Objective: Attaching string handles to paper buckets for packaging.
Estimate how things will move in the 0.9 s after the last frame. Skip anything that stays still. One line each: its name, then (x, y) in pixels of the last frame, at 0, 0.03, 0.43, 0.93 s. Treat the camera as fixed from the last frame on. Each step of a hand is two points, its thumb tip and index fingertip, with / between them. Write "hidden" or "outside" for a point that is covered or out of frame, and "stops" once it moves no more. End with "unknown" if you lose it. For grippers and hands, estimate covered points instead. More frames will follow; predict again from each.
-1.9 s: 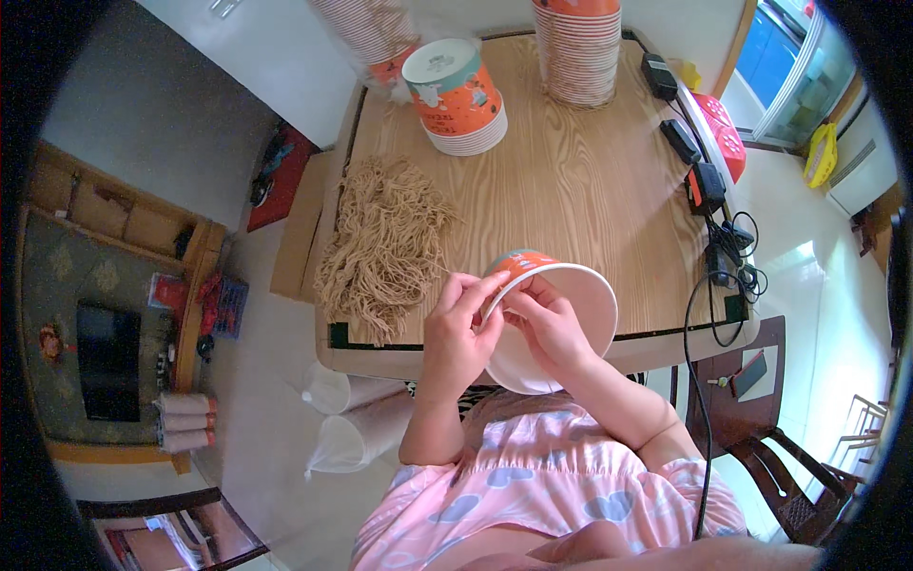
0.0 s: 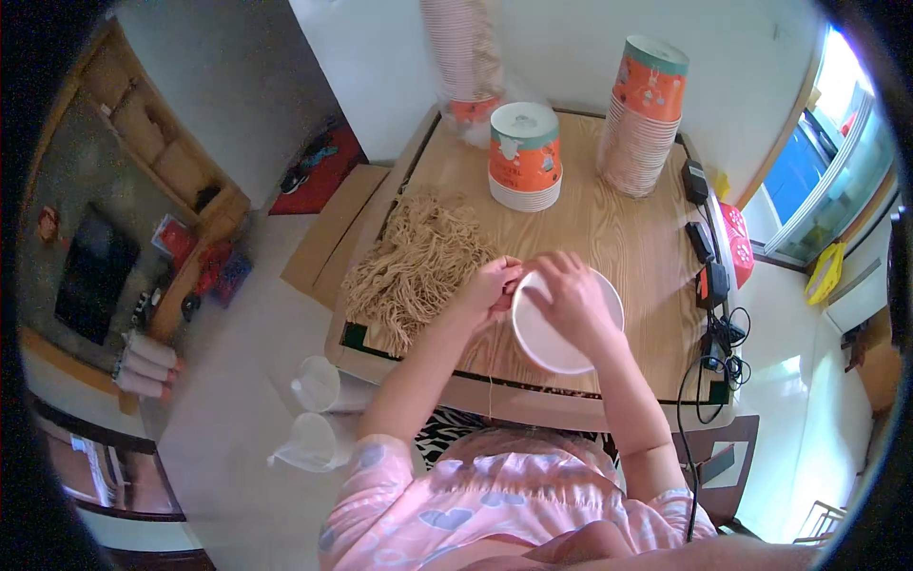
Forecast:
orange paper bucket with white interior: (566, 321) (568, 319) (576, 370) (572, 377)
tan string handle: (491, 364) (493, 362) (552, 299) (565, 310)
left hand: (520, 268)/(522, 270) (524, 266)/(527, 269) (548, 283)/(548, 284) (562, 288)/(563, 290)
right hand: (530, 306)/(529, 281) (540, 289)/(541, 265) (582, 311)/(578, 299) (565, 298)/(565, 305)

